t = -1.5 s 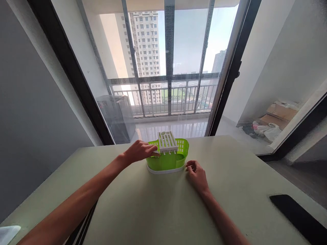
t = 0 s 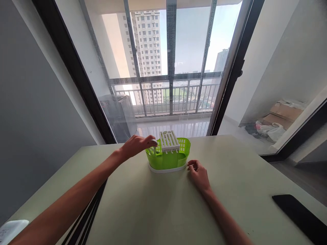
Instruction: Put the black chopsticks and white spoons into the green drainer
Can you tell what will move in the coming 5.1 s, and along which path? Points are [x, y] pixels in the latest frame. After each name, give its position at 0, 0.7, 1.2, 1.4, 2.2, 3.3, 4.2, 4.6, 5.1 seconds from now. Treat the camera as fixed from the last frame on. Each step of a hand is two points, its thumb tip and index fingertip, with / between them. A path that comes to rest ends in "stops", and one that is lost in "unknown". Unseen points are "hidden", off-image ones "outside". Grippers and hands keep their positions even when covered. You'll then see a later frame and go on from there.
green drainer with white top: [169, 154] [169, 154] [169, 154] [169, 154] [169, 154] [169, 154] [124, 152] [120, 152] [120, 152]
bunch of white spoons: [153, 144] [120, 176] [116, 200] [117, 201] [116, 204] stops
left hand: [155, 145]/[154, 142] [124, 163]/[120, 167] [126, 185]/[119, 188] [126, 185]/[120, 188] [126, 191]/[121, 184] [189, 159]/[185, 140] [124, 148]/[127, 140] [139, 156]/[141, 149] [184, 185]/[187, 188]
right hand: [190, 166]/[188, 165] [191, 167]/[189, 165] [192, 167]/[189, 166] [192, 167]/[189, 166] [192, 168]/[189, 166] [191, 167]/[189, 166] [191, 167]/[189, 167] [186, 171]/[184, 170] [170, 200]/[167, 201]

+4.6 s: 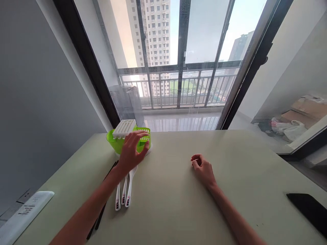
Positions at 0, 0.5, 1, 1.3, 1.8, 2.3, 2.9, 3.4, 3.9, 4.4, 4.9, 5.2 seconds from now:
bunch of black chopsticks: [100, 214] [100, 214] [100, 214] [100, 214] [100, 214] [100, 214] [100, 214] [100, 214] [100, 214] [103, 189] [100, 188] [92, 188]
left hand: [149, 143]/[150, 137] [191, 173]/[194, 176] [188, 173]/[194, 176] [188, 173]/[194, 176] [188, 174]/[194, 175] [187, 174]/[193, 176] [187, 174]/[193, 176] [157, 180]/[160, 170] [106, 196]/[94, 186] [102, 198]/[97, 195] [93, 200]/[97, 197] [95, 195]/[96, 197]
right hand: [193, 161]/[191, 161] [176, 186]/[173, 187] [177, 187]/[172, 187] [176, 187]/[172, 187] [176, 187]/[171, 187] [175, 187]/[171, 187] [175, 187]/[171, 187] [176, 186]/[174, 191] stops

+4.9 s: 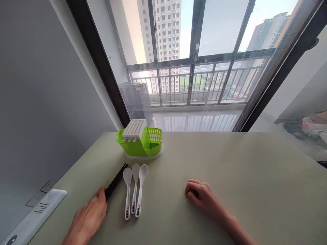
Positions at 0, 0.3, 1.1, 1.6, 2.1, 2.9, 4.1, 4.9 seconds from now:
bunch of black chopsticks: [109, 193] [101, 194] [186, 195] [188, 195] [188, 194] [189, 196] [186, 196] [186, 198]
left hand: [103, 201]/[107, 196] [105, 196]/[106, 198] [183, 203]/[185, 203] [183, 201]/[184, 200] [181, 201]/[186, 197] [179, 208]/[185, 194] [177, 203]/[182, 195] [184, 204]/[184, 193]
right hand: [191, 194]/[189, 200] [191, 193]/[189, 199] [193, 173]/[191, 164] [191, 175]/[190, 164] [188, 178]/[189, 165] [189, 179]/[188, 164] [188, 179]/[187, 166] [191, 177]/[188, 169]

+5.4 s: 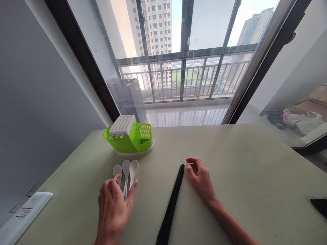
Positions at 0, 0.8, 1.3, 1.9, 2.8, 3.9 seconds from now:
bunch of white spoons: [126, 180] [127, 182] [129, 181] [135, 177] [188, 174] [201, 176]
left hand: [134, 181]/[121, 176] [129, 178]/[120, 186] [135, 180]/[124, 179] [134, 183]/[132, 180] [185, 180]/[186, 173] [199, 203]/[203, 186]
right hand: [188, 163]/[187, 162] [188, 165]/[186, 163] [188, 165]/[186, 162] [188, 165]/[186, 162] [188, 161]/[187, 163] [201, 167]/[198, 168]

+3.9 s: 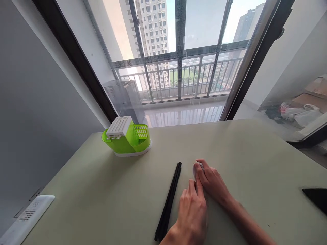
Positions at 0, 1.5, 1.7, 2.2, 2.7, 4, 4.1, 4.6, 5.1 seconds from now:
green drainer with white top: [126, 137] [149, 137] [170, 136] [186, 138] [187, 138] [187, 138] [187, 138] [188, 140] [188, 140]
bunch of white spoons: [197, 174] [200, 198] [198, 198] stops
left hand: [196, 199]/[200, 183] [152, 129]/[152, 123] [179, 130]/[176, 121] [198, 137]/[191, 121] [154, 151]/[153, 160] [160, 160]/[157, 170] [160, 160]/[157, 171] [162, 162]/[159, 172] [176, 184]/[166, 185]
right hand: [197, 165]/[195, 166] [196, 168]/[196, 172] [194, 169]/[196, 172] [193, 169]/[195, 171] [207, 162]/[204, 167] [206, 159]/[201, 147] [206, 158]/[202, 148] [206, 159]/[204, 151] [209, 162]/[210, 151]

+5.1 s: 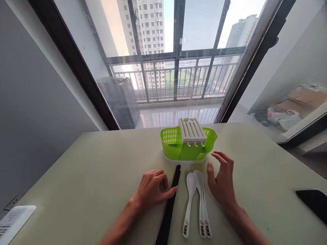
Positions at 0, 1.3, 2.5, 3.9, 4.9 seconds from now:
pair of black chopsticks: hidden hidden [171, 180] [169, 167] [174, 161]
left hand: [175, 189]/[165, 190] [170, 190]/[168, 192] [169, 190]/[167, 192] [170, 178]/[170, 177] [171, 181]/[170, 176]
right hand: [209, 165]/[211, 154] [210, 167]/[211, 160] [198, 173]/[193, 172] [168, 166]/[167, 168] [176, 140]/[182, 146]

